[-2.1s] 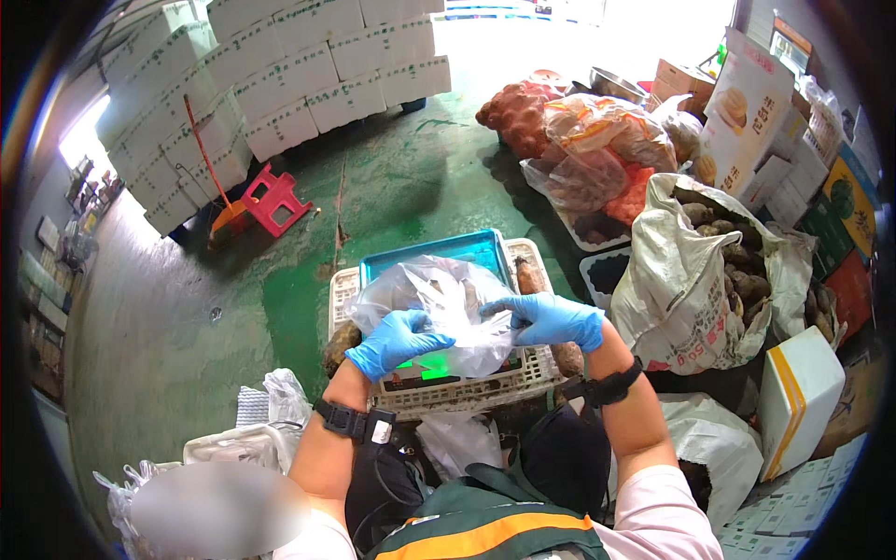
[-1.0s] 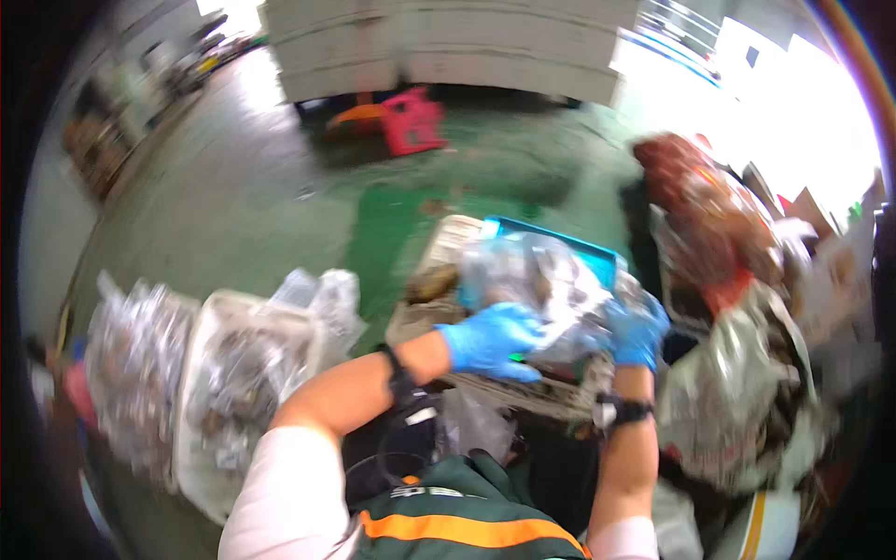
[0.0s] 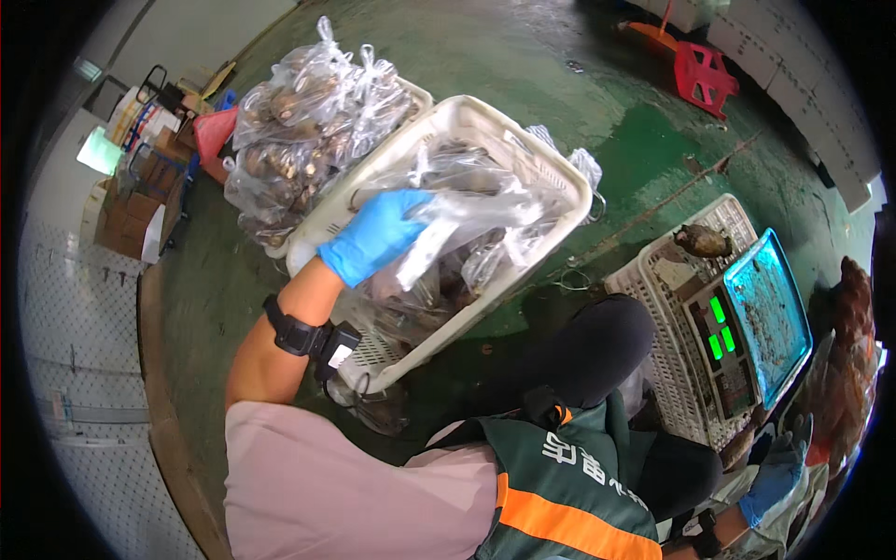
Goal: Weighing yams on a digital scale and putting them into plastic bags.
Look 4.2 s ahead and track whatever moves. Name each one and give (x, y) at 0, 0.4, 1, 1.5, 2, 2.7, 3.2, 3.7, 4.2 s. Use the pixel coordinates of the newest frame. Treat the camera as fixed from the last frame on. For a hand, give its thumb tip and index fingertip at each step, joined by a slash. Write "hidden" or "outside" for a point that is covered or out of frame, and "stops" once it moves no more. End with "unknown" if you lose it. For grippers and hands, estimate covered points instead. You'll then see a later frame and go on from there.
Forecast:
clear plastic bag of yams: (427, 266) (410, 256) stops
large muddy yam: hidden hidden hidden hidden hidden hidden outside (747, 559) (774, 325)
left hand: (422, 223)/(435, 209) (396, 316)/(399, 281) (721, 369)/(741, 358) (694, 345)/(711, 335) (686, 316)/(701, 309) (701, 363)/(710, 344) (723, 335)/(735, 328) (763, 267)/(769, 248) (713, 236)/(714, 224)
right hand: (797, 449)/(803, 428) (778, 478)/(796, 460) outside outside outside (582, 484)/(582, 487) outside (728, 554)/outside (754, 335)/(773, 305)

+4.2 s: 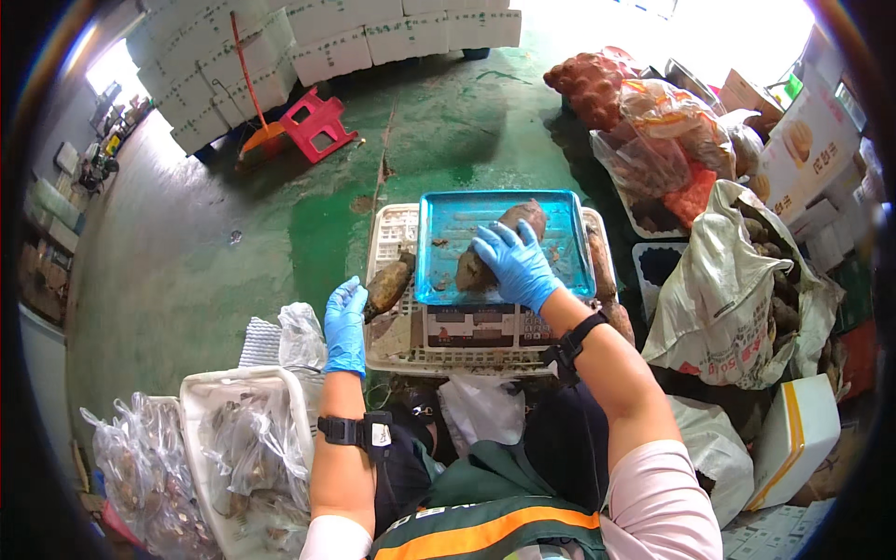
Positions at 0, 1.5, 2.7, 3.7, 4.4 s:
small brown yam: (389, 284) (392, 252) (461, 239) stops
clear plastic bag: hidden hidden (471, 412) (503, 428) (497, 452)
left hand: (364, 287)/(359, 274) (407, 280)/(384, 245) (364, 281)/(365, 265) (514, 450)/(527, 383) (499, 453)/(500, 442)
right hand: (497, 275)/(477, 240) (597, 312)/(613, 294) (498, 413)/(498, 392) (556, 467)/(533, 469) (572, 427)/(550, 398)

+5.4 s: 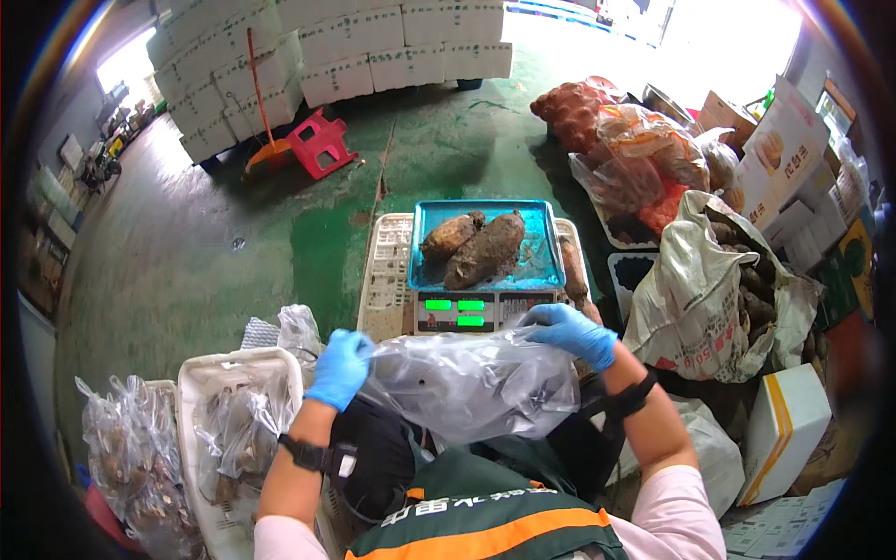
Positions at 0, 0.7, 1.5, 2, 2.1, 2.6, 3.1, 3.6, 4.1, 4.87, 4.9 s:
large muddy yam: (486, 251) (521, 264) hidden hidden hidden hidden hidden hidden hidden hidden hidden
small brown yam: (451, 235) (451, 235) (439, 247) (419, 379) (384, 388) (423, 297) (473, 189) hidden hidden hidden hidden
clear plastic bag: (473, 385) (458, 391) (458, 391) (399, 402) (418, 383) (448, 277) (501, 187) (502, 227) (468, 241) (448, 251) (449, 251)
left hand: (384, 358)/(382, 346) (384, 335)/(405, 344) (422, 403)/(433, 402) (396, 412)/(390, 355) (375, 415)/(371, 347) (326, 54)/(351, 49) (390, 98)/(414, 97) (517, 200)/(532, 189) (532, 252)/(545, 242) (444, 235)/(459, 239) (458, 225)/(476, 229)
right hand: (521, 343)/(510, 315) (521, 295)/(522, 247) (454, 260)/(437, 223) (433, 411)/(413, 346) (402, 415)/(390, 362) (582, 256)/(584, 248) (615, 218)/(609, 197) (586, 236)/(569, 222) (575, 248)/(552, 241) (562, 236)/(553, 212) (563, 233)/(553, 205)

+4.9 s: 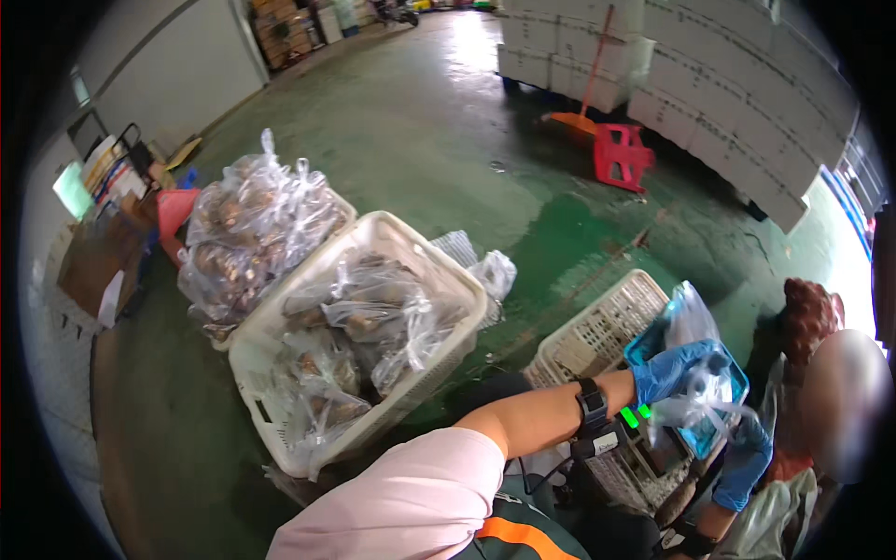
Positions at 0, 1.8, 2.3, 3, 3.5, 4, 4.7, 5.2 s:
clear plastic bag: (692, 367) (411, 321) stops
left hand: (712, 355)/(719, 371) (336, 305)/(338, 303) (559, 343)/(570, 325) (613, 405)/(625, 392) (617, 413)/(627, 396) (610, 442)/(612, 411) (609, 446)/(614, 428) (633, 417)/(637, 398)
right hand: (746, 426)/(758, 397) (727, 514)/(748, 493) outside (586, 549)/(597, 545) outside outside outside outside

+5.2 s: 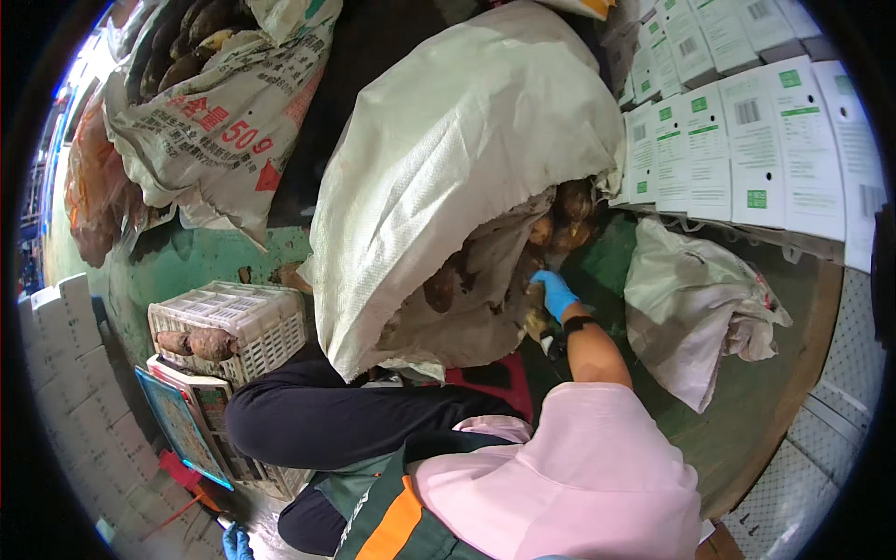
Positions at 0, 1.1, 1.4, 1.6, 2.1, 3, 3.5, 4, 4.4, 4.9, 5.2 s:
long segmented yam: (535, 301) (673, 311) (813, 440) hidden (186, 467) (203, 450) (199, 456) (180, 405) (187, 408) (181, 431) (185, 427)
two-segment yam piece: hidden hidden hidden hidden hidden hidden hidden (203, 514) (177, 439) (175, 451) (175, 451)
left hand: (241, 532)/(235, 522) (211, 470)/(202, 460) (200, 475)/(194, 469) (190, 487)/(187, 473) (215, 517)/(211, 496) (242, 523)/(242, 498) (231, 536)/(231, 526) (218, 543)/(214, 528) (189, 476)/(193, 458) (197, 476)/(199, 470) (203, 475)/(196, 467)
right hand: (531, 274)/(528, 269) (759, 379)/(770, 341) unknown

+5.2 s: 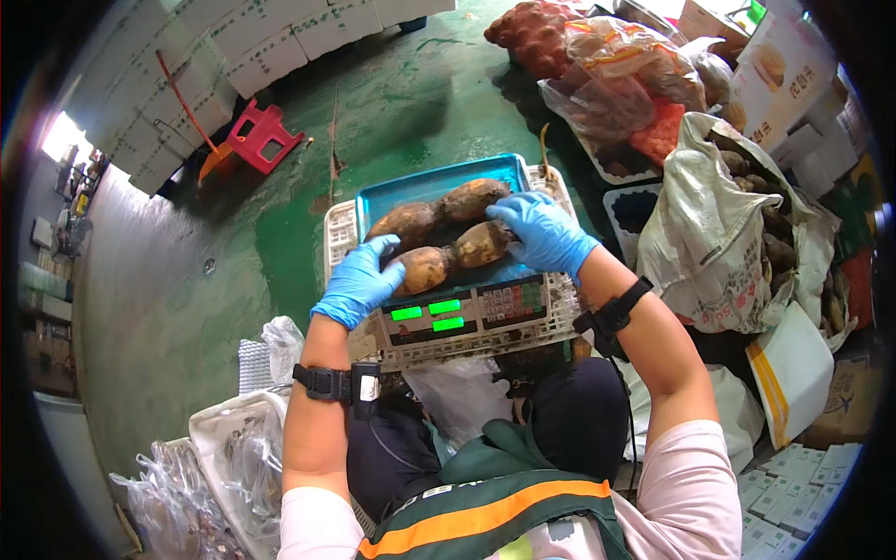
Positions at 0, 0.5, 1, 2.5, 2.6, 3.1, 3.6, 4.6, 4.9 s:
clear plastic bag: hidden hidden hidden (465, 401) (467, 406) (465, 397) (460, 410) (435, 463) (449, 474)
left hand: (408, 268)/(395, 241) (446, 286)/(420, 247) (335, 284)/(344, 287) (349, 309)/(324, 292) (333, 321)/(311, 304) (314, 309)/(288, 296) (326, 309)/(303, 287) (448, 457)/(472, 424) (433, 461)/(438, 444)
right hand: (513, 245)/(493, 208) (465, 263)/(459, 242) (436, 283)/(422, 250) (473, 412)/(468, 394) (484, 411)/(481, 401) (484, 398)/(490, 376) (486, 403)/(487, 386) (520, 466)/(497, 470) (495, 450)/(448, 450)

